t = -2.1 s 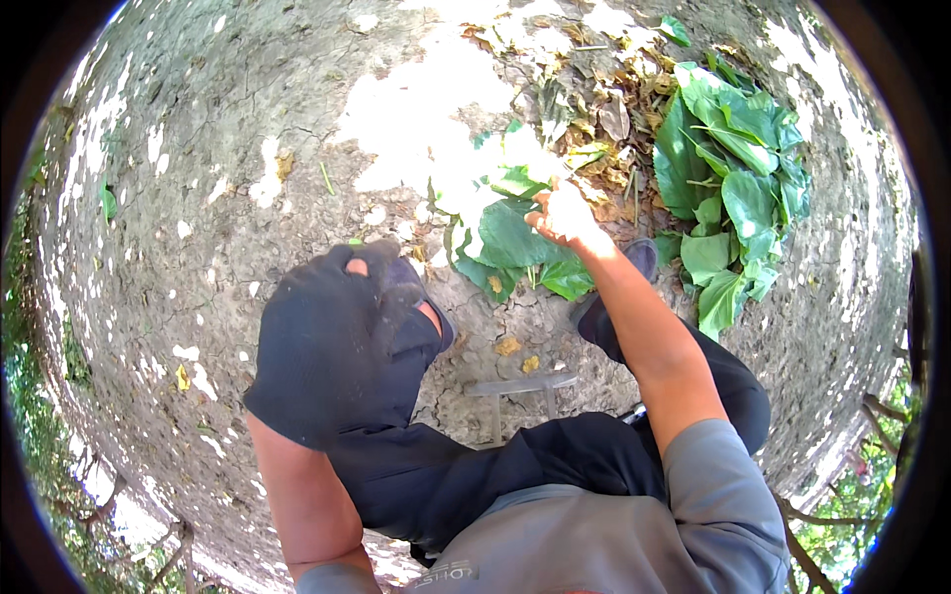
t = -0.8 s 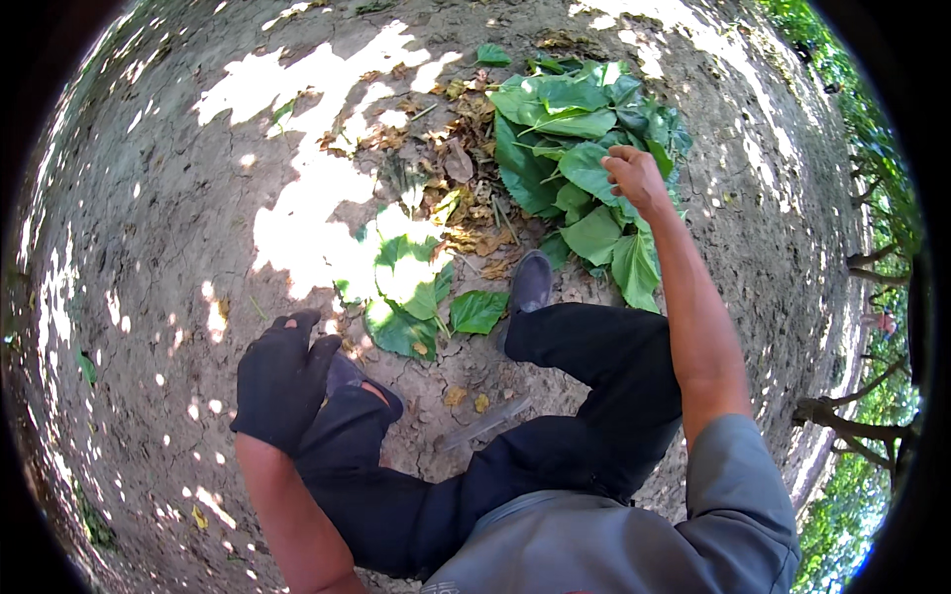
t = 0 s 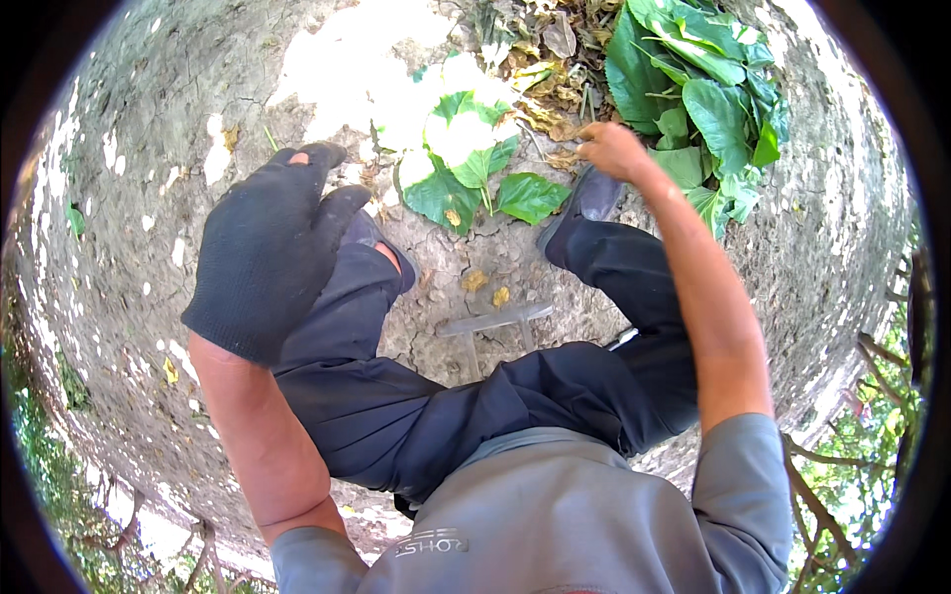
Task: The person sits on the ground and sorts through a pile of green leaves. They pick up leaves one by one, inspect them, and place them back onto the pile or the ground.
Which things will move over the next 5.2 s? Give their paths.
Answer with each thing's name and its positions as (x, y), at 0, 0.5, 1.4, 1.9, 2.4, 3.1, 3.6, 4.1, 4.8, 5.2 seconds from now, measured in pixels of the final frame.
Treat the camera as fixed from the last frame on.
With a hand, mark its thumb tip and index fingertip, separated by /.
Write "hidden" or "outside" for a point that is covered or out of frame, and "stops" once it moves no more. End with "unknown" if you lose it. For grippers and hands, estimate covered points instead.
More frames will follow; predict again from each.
small bright green leaf: (530, 196) (534, 189) (503, 147) (503, 137) (621, 95) (652, 111) (812, 140) (812, 140) hidden hidden
light green veined leaf: (464, 146) (464, 146) (464, 146) (456, 133) (574, 123) (766, 108) hidden hidden hidden hidden
left hand: (353, 187)/(332, 160) (343, 199)/(329, 165) (331, 219)/(320, 175) (336, 218)/(325, 171) (349, 210)/(332, 172) (386, 187)/(365, 156) (406, 186)/(385, 151) (411, 191)/(393, 150) (332, 190)/(309, 158) (306, 206)/(293, 177)
right hand: (581, 150)/(584, 140) (517, 215)/(525, 208) (473, 194)/(489, 174) (494, 176)/(504, 179) (586, 128)/(585, 126) (678, 104)/(674, 107) (771, 143)/(763, 133) (767, 119)/(772, 115) (677, 81)/(683, 68) (552, 127)/(556, 115)

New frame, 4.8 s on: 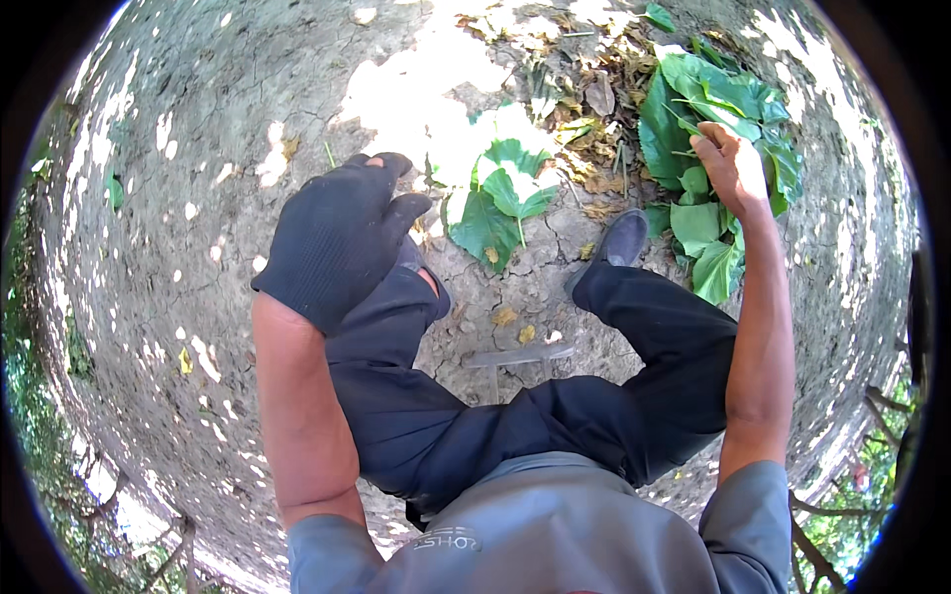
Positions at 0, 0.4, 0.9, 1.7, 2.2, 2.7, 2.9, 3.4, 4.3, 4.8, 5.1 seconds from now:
large heart-shaped leaf: (516, 178) (516, 178) (516, 178) (511, 171) (504, 158) (513, 153) (523, 133) (751, 117) (740, 105) stops
left hand: (416, 202)/(395, 173) (392, 210)/(380, 185) (387, 218)/(375, 189) (394, 217)/(383, 188) (410, 217)/(395, 192) (404, 217)/(388, 188) (418, 212)/(401, 181) (435, 212)/(420, 182) (386, 212)/(371, 181) (362, 225)/(351, 188) (363, 233)/(347, 193)
right hand: (695, 139)/(701, 127) (587, 177)/(590, 167) (533, 256)/(537, 251) (521, 232)/(517, 226) (541, 227)/(535, 231) (541, 226)/(540, 225) (560, 211)/(559, 212) (708, 157)/(709, 155) (551, 187)/(551, 183) (451, 187)/(447, 190) (455, 170)/(446, 175)

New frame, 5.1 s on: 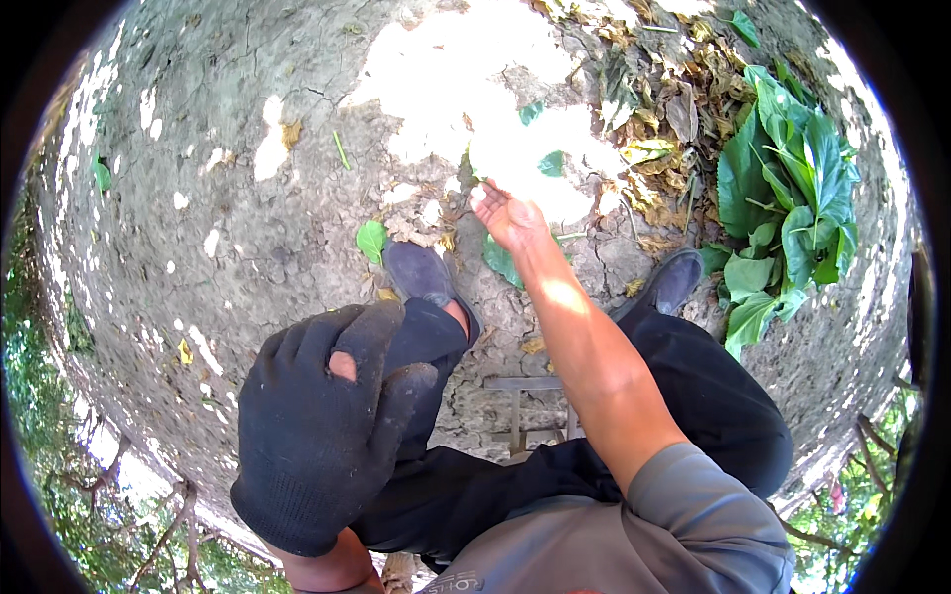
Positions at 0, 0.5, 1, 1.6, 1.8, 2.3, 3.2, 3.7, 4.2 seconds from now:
broad green leaf with stem: (520, 160) (521, 227) (520, 259) (528, 296) (538, 311) (570, 289) (727, 400) (718, 407) (692, 395)
dark green jagged leaf: (501, 258) (501, 258) (535, 286) (522, 259) (513, 290) (560, 254) (791, 423) (812, 392) (807, 340)
left hand: (411, 380)/(381, 316) (410, 385)/(383, 317) (420, 382)/(394, 317) (438, 388)/(406, 328) (435, 386)/(413, 325) (443, 374)/(425, 326) (707, 426)/(722, 393) (723, 389)/(729, 377) (700, 362)/(728, 331)
right hand: (501, 177)/(488, 180) (567, 230)/(572, 208) (546, 254)/(559, 248) (549, 289)/(550, 282) (553, 295)/(549, 289) (584, 273)/(576, 266) (778, 411)/(773, 389) (802, 387)/(788, 390) (784, 371)/(762, 365)

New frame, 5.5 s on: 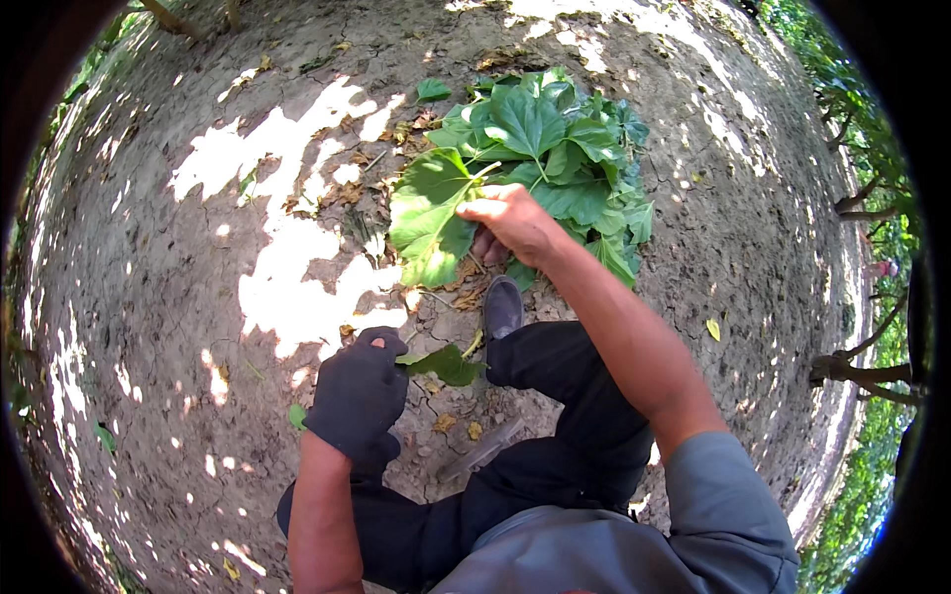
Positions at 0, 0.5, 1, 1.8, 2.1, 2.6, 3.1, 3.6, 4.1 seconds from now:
broad green leaf with stem: (432, 217) (574, 128) stops
dark green jagged leaf: (443, 364) (373, 320) (298, 343) (248, 384) (247, 383) (266, 374) (279, 380) (314, 368) (338, 357)
thin green leaf stalk: (402, 347) (402, 347) (402, 347) (402, 347) (403, 329) (405, 296) (497, 225) (573, 177) hidden
left hand: (395, 367)/(397, 352) (326, 346)/(328, 330) (263, 369)/(264, 357) (245, 418)/(236, 411) (251, 415)/(239, 411) (260, 401)/(256, 395) (268, 400)/(268, 393) (276, 390)/(276, 379) (299, 376)/(299, 367)
right hand: (467, 210)/(467, 222) (584, 170)/(581, 175) (485, 247)/(486, 245) (426, 331)/(426, 323) (423, 330)/(423, 324) (445, 279)/(443, 273) (541, 224)/(542, 220) (567, 203)/(568, 196) (539, 198)/(547, 178)

